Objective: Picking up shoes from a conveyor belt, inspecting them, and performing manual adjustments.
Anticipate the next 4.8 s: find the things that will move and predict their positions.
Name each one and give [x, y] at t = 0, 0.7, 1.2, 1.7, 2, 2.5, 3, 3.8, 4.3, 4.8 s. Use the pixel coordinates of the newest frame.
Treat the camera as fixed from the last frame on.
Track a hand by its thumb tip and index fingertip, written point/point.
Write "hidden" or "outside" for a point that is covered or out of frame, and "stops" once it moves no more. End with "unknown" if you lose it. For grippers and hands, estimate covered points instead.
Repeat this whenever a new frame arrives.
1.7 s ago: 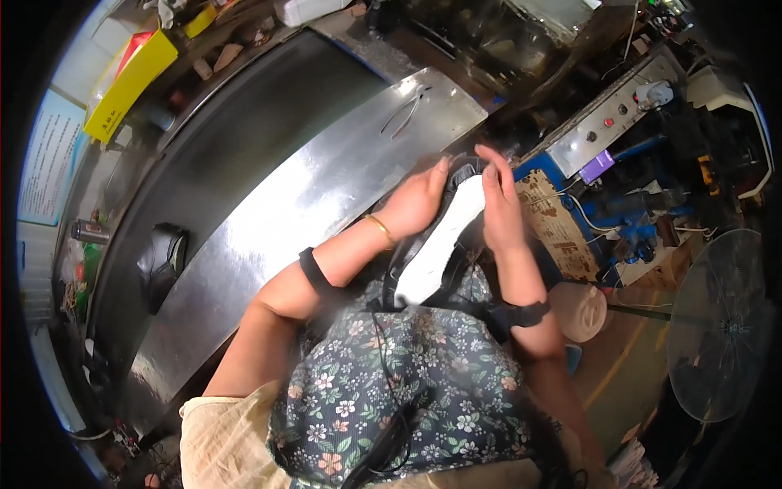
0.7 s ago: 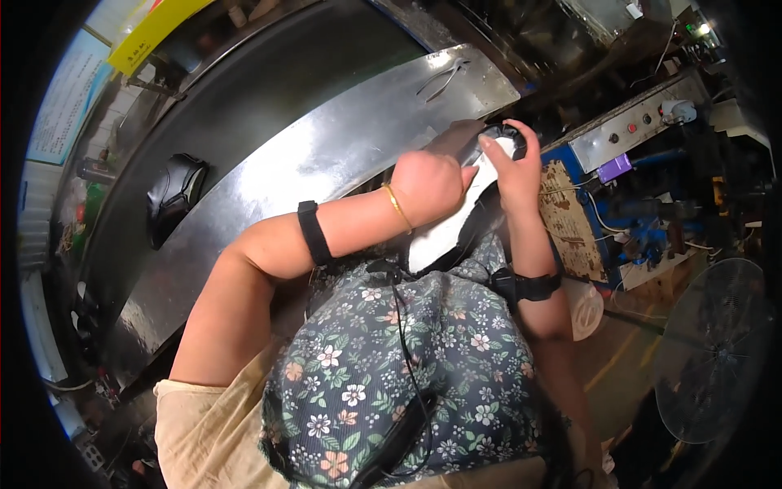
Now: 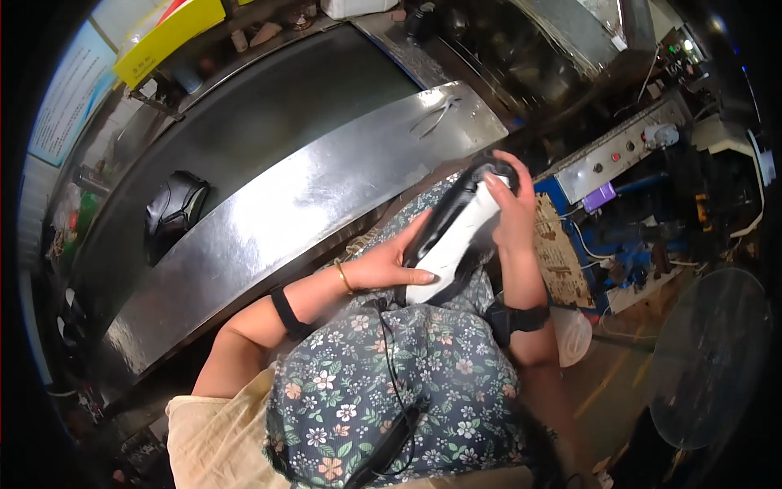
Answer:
black shoe with white insole: [455, 232] [370, 235] [371, 238] [371, 234] [372, 233] [372, 232] [425, 180] [457, 43] stops
black shoe with white insole: [175, 213] [175, 213] [175, 213] [175, 213] [175, 213] [175, 213] [175, 213] [175, 213] [175, 213] [209, 176]
metal lasting pliers: [435, 116] [440, 116] [410, 120] [398, 146] [359, 195] [377, 121] [401, 130] stops
left hand: [432, 277]/[429, 212] [342, 242]/[341, 216] [348, 243]/[344, 211] [344, 242]/[340, 212] [347, 243]/[339, 213] [346, 270]/[330, 214] [343, 169]/[356, 117] [344, 40]/[360, 26] [295, 118]/[299, 107] [197, 208]/[178, 208]
right hand: [484, 175]/[496, 152] [421, 132]/[443, 127] [420, 116]/[416, 121] [400, 173]/[416, 190] [381, 204]/[400, 219] [391, 141]/[402, 147] [477, 135]/[458, 124] [332, 155]/[323, 141] [324, 240]/[322, 211] [438, 222]/[430, 208]

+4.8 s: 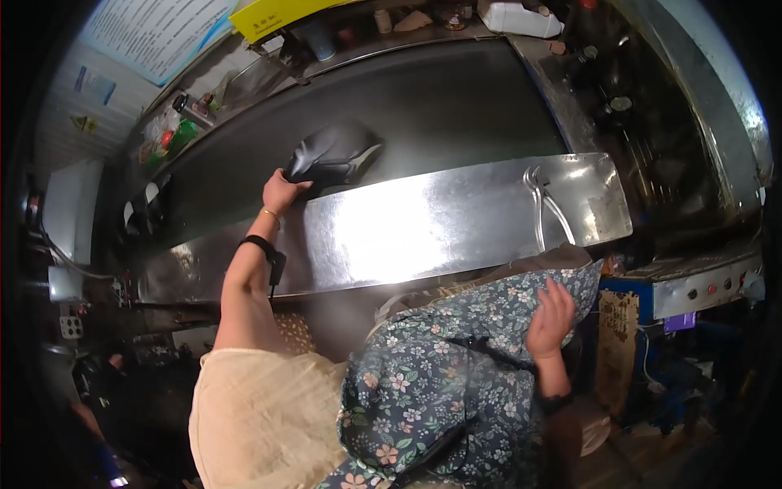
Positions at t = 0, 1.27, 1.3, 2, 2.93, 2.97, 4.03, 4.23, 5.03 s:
black shoe with white insole: [332, 156] [579, 350] [577, 349] [572, 336] [588, 320] [588, 324] [580, 353] [575, 336] [557, 339]
left hand: [311, 184]/[289, 175] [608, 291]/[621, 251] [606, 272]/[613, 251] [608, 283]/[615, 254] [586, 300]/[593, 257] [588, 301]/[595, 257] [594, 295]/[601, 263] [563, 261]/[562, 259] [572, 257]/[584, 260]
right hand: [544, 307]/[543, 292] [615, 286]/[623, 266] [614, 286]/[622, 265] [569, 337]/[567, 326] [585, 316]/[603, 307] [586, 316]/[604, 308] [571, 354]/[577, 327] [571, 333]/[578, 303] [551, 343]/[580, 320]

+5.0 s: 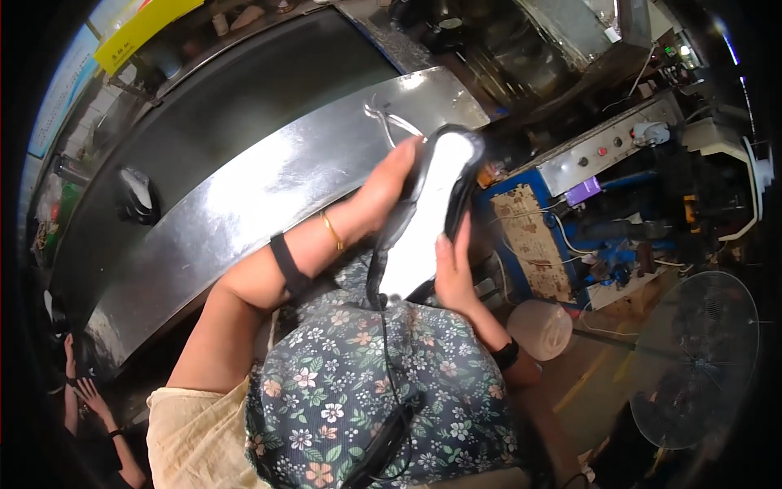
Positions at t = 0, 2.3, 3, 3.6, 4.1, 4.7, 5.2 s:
black shoe with white insole: [424, 218] [499, 107] hidden hidden hidden hidden hidden
right hand: [435, 241]/[460, 210] [523, 121]/[524, 114] [413, 145]/[405, 142] [406, 184]/[410, 180] [397, 159]/[394, 154] [412, 128]/[415, 135] [404, 142]/[402, 140]

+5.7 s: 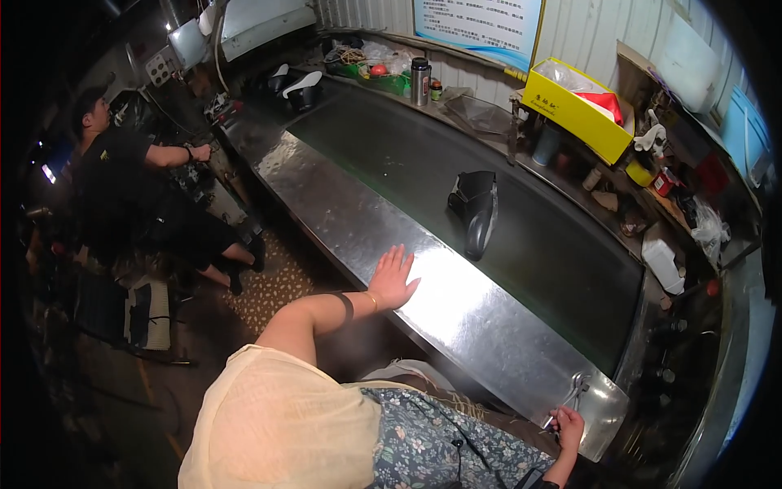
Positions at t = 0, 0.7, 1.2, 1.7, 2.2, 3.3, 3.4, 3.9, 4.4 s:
black shoe with white insole: [474, 211] [474, 211] [474, 211] [474, 211] [474, 211] [474, 211] [474, 211] [529, 240] outside
right hand: [561, 411]/[559, 409] [558, 415]/[561, 418] [557, 414]/[563, 417] [560, 413]/[565, 419] [563, 411]/[562, 413] [582, 416]/[584, 412] [590, 430]/[594, 424] outside [597, 470]/[612, 463]

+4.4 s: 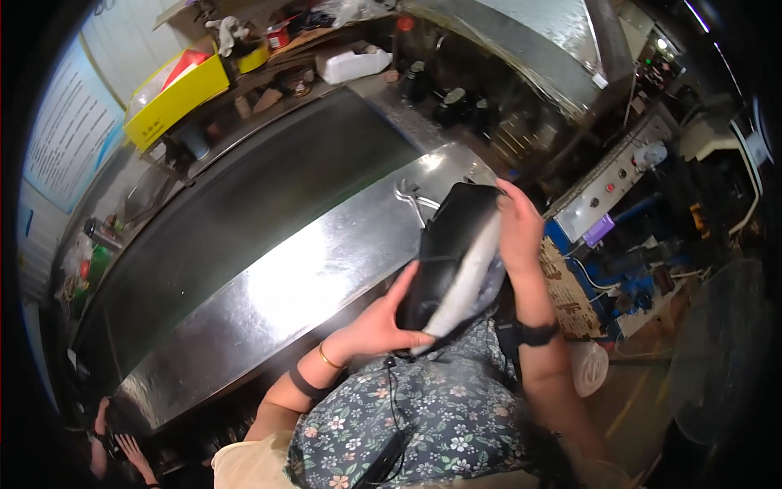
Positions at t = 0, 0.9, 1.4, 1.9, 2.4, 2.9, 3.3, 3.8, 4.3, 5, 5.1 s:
black shoe with white insole: [455, 263] [510, 298] [500, 298] [499, 294] [482, 281] [459, 280] [461, 284] [474, 287] [494, 295] [515, 214] [523, 181]
left hand: [423, 331]/[413, 261] [496, 251]/[489, 220] [487, 269]/[475, 231] [483, 271]/[473, 232] [464, 234]/[451, 227] [436, 283]/[423, 246] [462, 196]/[479, 211] [489, 244]/[492, 223] [513, 300]/[512, 230] [366, 230]/[360, 208] [367, 234]/[362, 213]
right hand: [499, 201]/[500, 182] [501, 266]/[514, 237] [519, 275]/[491, 281] [507, 278]/[496, 279] [486, 272]/[480, 261] [461, 293]/[479, 265] [504, 266]/[488, 251] [501, 231]/[483, 224] [521, 269]/[514, 231] [573, 240]/[558, 230] [571, 199]/[555, 195]

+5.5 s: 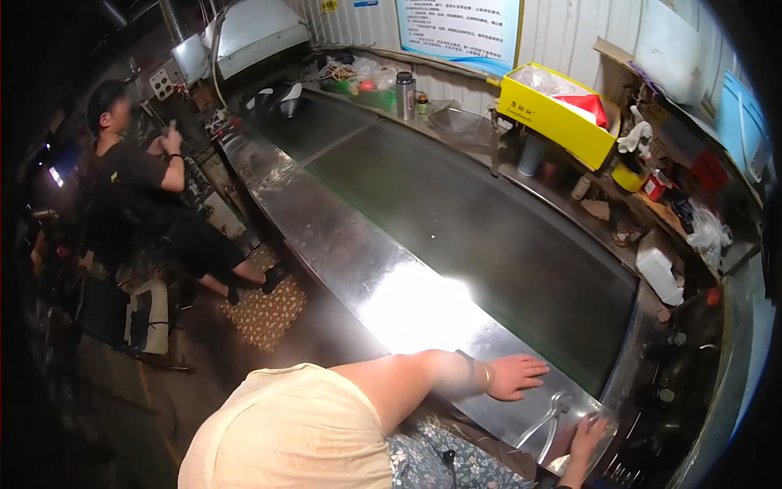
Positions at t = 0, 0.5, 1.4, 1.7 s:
right hand: [584, 422]/[602, 416] [576, 430]/[595, 422] [594, 449]/[604, 443] [595, 447]/[601, 442]

